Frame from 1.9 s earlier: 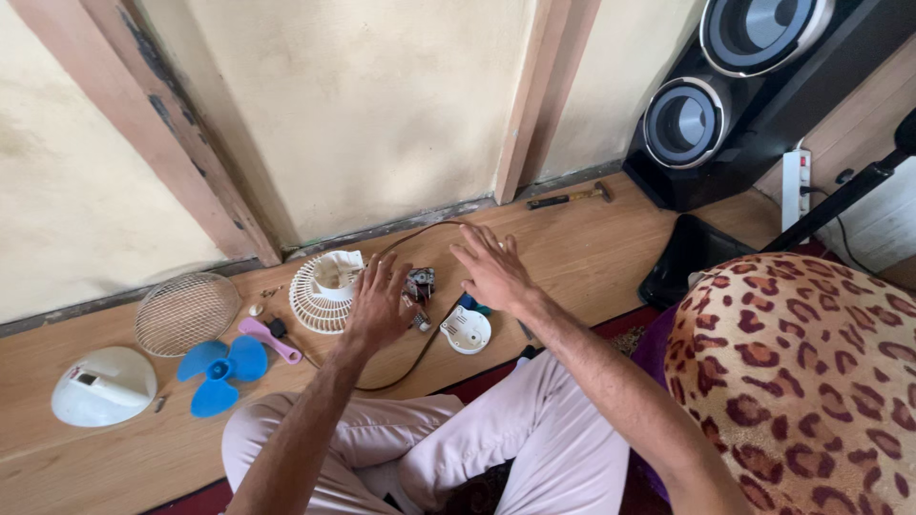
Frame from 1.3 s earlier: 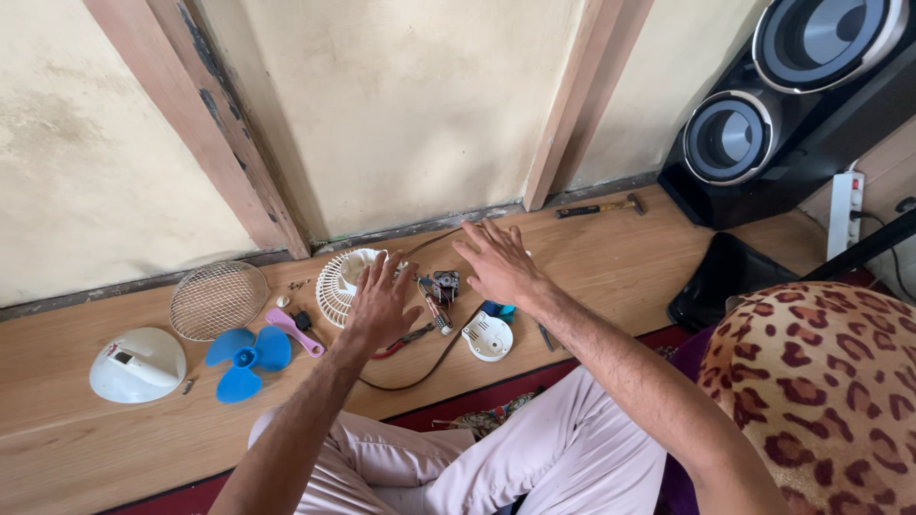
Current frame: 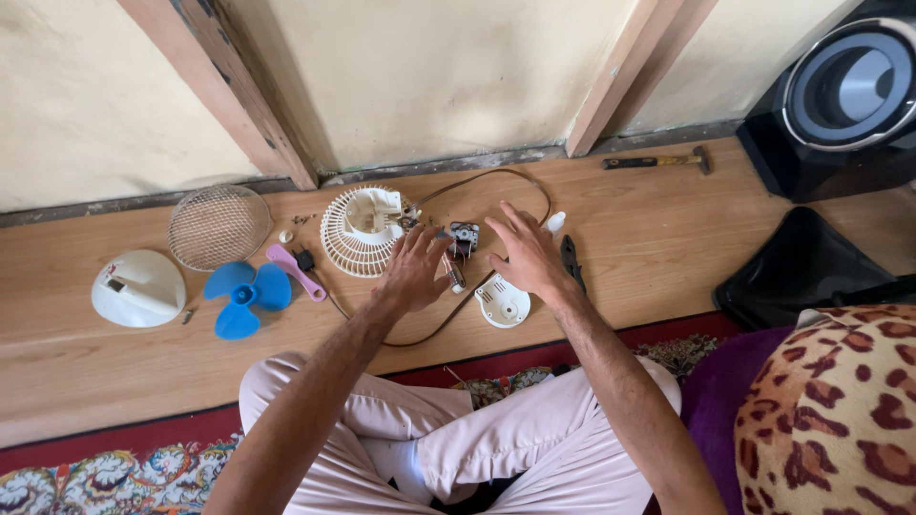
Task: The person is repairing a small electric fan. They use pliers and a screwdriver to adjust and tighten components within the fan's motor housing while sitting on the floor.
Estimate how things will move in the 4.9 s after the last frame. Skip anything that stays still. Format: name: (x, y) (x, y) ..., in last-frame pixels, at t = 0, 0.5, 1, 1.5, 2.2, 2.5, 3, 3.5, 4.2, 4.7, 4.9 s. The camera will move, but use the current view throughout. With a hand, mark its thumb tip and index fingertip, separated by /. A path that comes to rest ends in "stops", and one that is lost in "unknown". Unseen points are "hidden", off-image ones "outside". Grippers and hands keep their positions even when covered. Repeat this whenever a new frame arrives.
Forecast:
small metal fan motor: (462, 237) (462, 237) (462, 237) (462, 237) (467, 230) (466, 229) (465, 234) (467, 224) (386, 215) (330, 237) (320, 244)
left hand: (449, 283)/(448, 238) (441, 307)/(438, 269) (445, 307)/(431, 287) (448, 289)/(429, 280) (470, 279)/(463, 248) (464, 273)/(451, 245) (469, 271)/(446, 246) (473, 266)/(455, 237) (389, 245)/(377, 229) (338, 258)/(337, 246) (339, 263)/(336, 252)
right hand: (491, 260)/(493, 219) (475, 288)/(475, 252) (459, 303)/(457, 271) (465, 301)/(461, 273) (476, 283)/(478, 259) (476, 284)/(479, 258) (474, 283)/(477, 258) (479, 269)/(480, 248) (467, 279)/(467, 261) (456, 291)/(455, 273) (442, 294)/(439, 277)

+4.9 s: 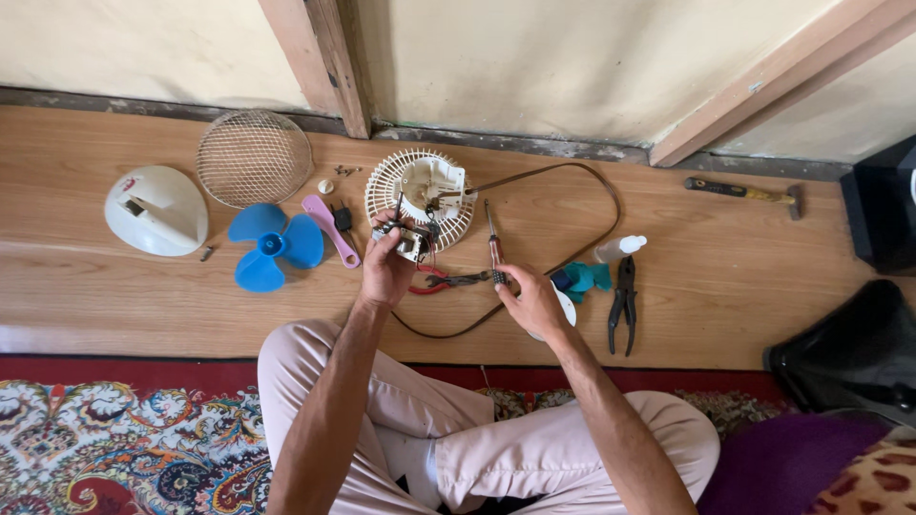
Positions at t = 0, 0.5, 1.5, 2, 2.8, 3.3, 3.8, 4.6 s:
small metal fan motor: (408, 239) (394, 247) (378, 257) (390, 243) (376, 232) (383, 234) (410, 246) (416, 238)
left hand: (396, 231)/(394, 215) (378, 239)/(378, 222) (343, 226)/(373, 222) (356, 228)/(379, 219) (332, 223)/(381, 209) (341, 226)/(378, 215) (376, 232)/(404, 227) (398, 224)/(403, 225)
right hand: (497, 287)/(497, 266) (457, 295)/(460, 276) (468, 287)/(452, 274) (470, 291)/(457, 269) (465, 277)/(459, 265) (475, 293)/(461, 266) (552, 302)/(560, 293) (439, 282)/(451, 305)

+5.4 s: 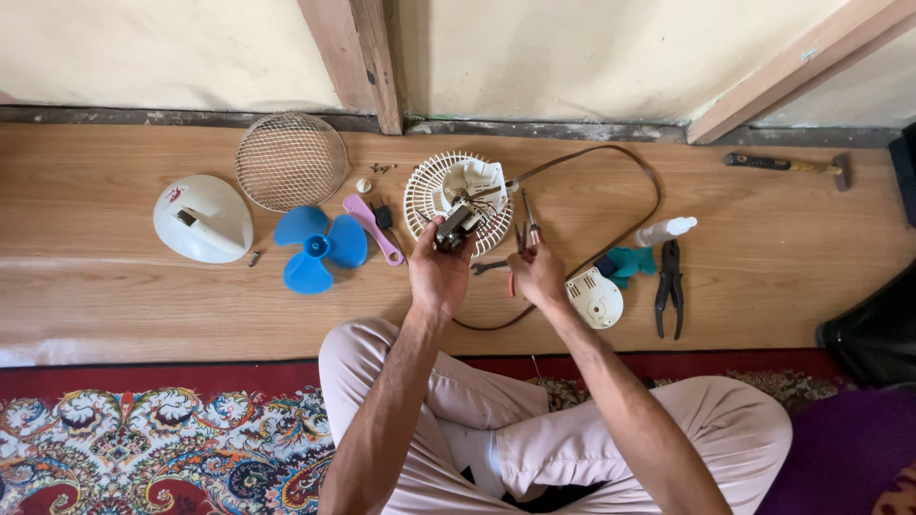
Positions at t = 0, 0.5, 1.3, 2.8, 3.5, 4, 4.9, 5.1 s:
small metal fan motor: (457, 227) (461, 222) (463, 223) (471, 213) (466, 207) (468, 205) (471, 203) (465, 207)
red-handled needle-nose pliers: (518, 257) (507, 255) (498, 259) (507, 249) (507, 256) (512, 254) (520, 241) (523, 225)
left hand: (430, 224)/(440, 219) (436, 229)/(451, 222) (442, 227)/(464, 205) (479, 226)/(455, 234) (470, 223)/(455, 232) (474, 220)/(453, 230) (461, 218)/(456, 214) (446, 219)/(482, 196)
right hand: (512, 255)/(520, 261) (510, 254)/(495, 257) (498, 265)/(493, 285) (512, 272)/(518, 290) (511, 279)/(508, 297) (520, 269)/(514, 287) (511, 257)/(516, 273) (500, 235)/(507, 246)

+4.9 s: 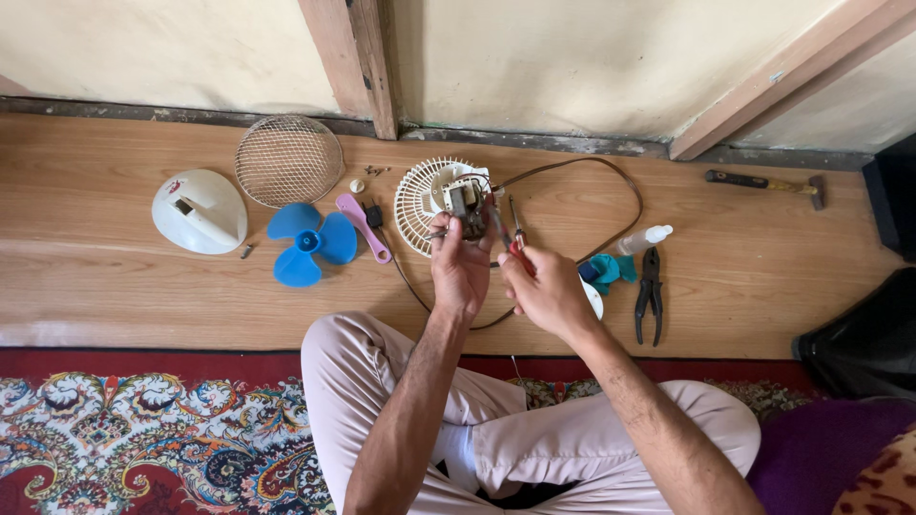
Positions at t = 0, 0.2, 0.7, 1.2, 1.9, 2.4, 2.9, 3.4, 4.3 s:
small metal fan motor: (465, 207) (459, 210) (456, 215) (466, 226) (460, 233) (467, 232) (472, 234) stops
red-handled needle-nose pliers: (512, 249) (516, 233) (494, 215) (506, 208) (516, 246) (522, 249) (525, 248) (526, 256) (515, 279)
left hand: (455, 221)/(450, 217) (440, 221)/(476, 201) (446, 234)/(442, 215) (458, 250)/(459, 220) (477, 256)/(455, 209) (491, 249)/(456, 209) (498, 248)/(459, 211) (498, 253)/(462, 214) (494, 257)/(461, 219)
right hand: (501, 260)/(505, 276) (492, 238)/(498, 251) (457, 233)/(461, 225) (472, 241)/(491, 235) (508, 257)/(517, 269) (526, 268)/(545, 263) (528, 270)/(548, 263) (529, 274)/(548, 268) (532, 269)/(516, 297)

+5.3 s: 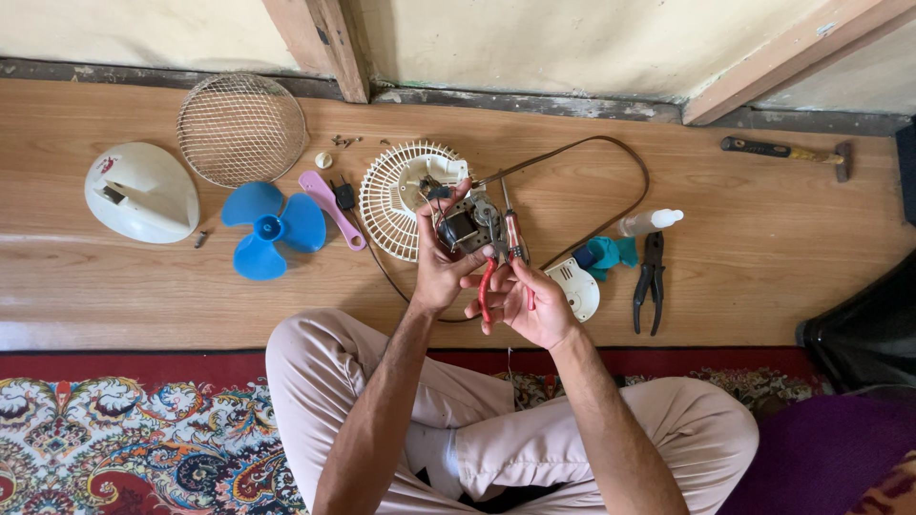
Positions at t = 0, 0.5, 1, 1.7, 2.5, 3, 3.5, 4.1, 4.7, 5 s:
small metal fan motor: (467, 226) (476, 231) (494, 234) (516, 237) (557, 247) (564, 251) (550, 234) (508, 239) stops
red-handled needle-nose pliers: (499, 272) (560, 240) (549, 221) (558, 220) stops
large black pliers: (650, 279) (650, 279) (650, 279) (650, 279) (660, 268) (706, 263) (699, 254) (587, 294) (582, 291) (577, 289)
left hand: (490, 249)/(452, 203) (497, 250)/(465, 208) (509, 251)/(482, 219) (534, 253)/(502, 224) (578, 259)/(544, 233) (585, 264)/(555, 235) (573, 256)/(543, 214) (533, 265)/(489, 217) stops
right hand: (524, 259)/(492, 279) (564, 243)/(545, 260) (543, 232)/(558, 223) (587, 240)/(598, 233) (639, 291)/(645, 290) (684, 260)/(676, 275) (673, 280)/(679, 280) (588, 325)/(606, 327) (585, 320)/(605, 321) (579, 317)/(596, 323)

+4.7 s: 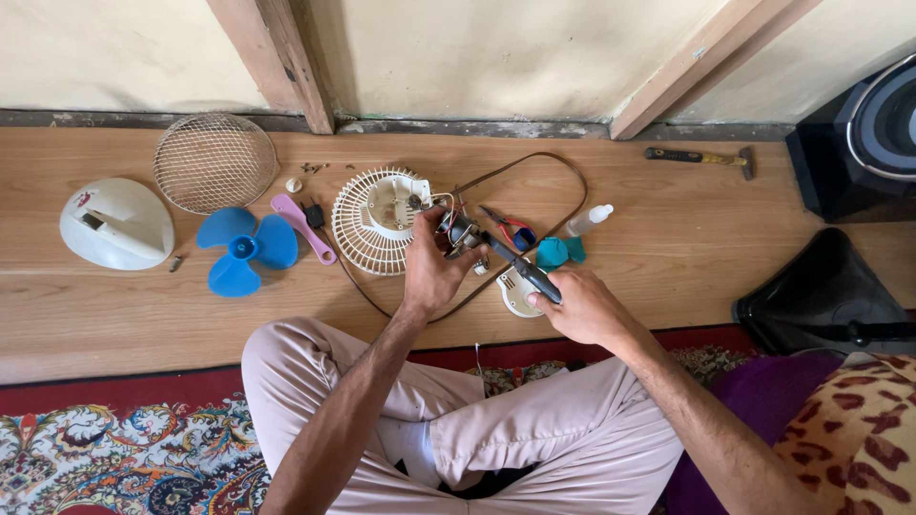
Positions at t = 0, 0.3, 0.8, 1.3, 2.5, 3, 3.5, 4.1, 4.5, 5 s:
small metal fan motor: (459, 232) (459, 234) (458, 235) (449, 236) (421, 226) (439, 233) (456, 243) (456, 221) (450, 222) (450, 232)
large black pliers: (524, 267) (519, 267) (517, 271) (509, 275) (508, 265) (512, 284) (516, 291) (504, 285) stops
left hand: (483, 247)/(443, 212) (482, 249)/(445, 215) (485, 253)/(443, 214) (481, 244)/(436, 210) (435, 218)/(426, 210) (462, 230)/(435, 215) (476, 248)/(457, 231) (480, 211)/(457, 218) (473, 211)/(455, 218) (470, 210)/(452, 227)
right hand: (532, 298)/(550, 299) (527, 296)/(543, 301) (528, 298)/(541, 295) (522, 300)/(531, 296) (508, 294)/(522, 296) (523, 311)/(533, 319) (532, 306)/(539, 319) (512, 301)/(520, 309) (508, 309)/(522, 314) (518, 303)/(509, 312)

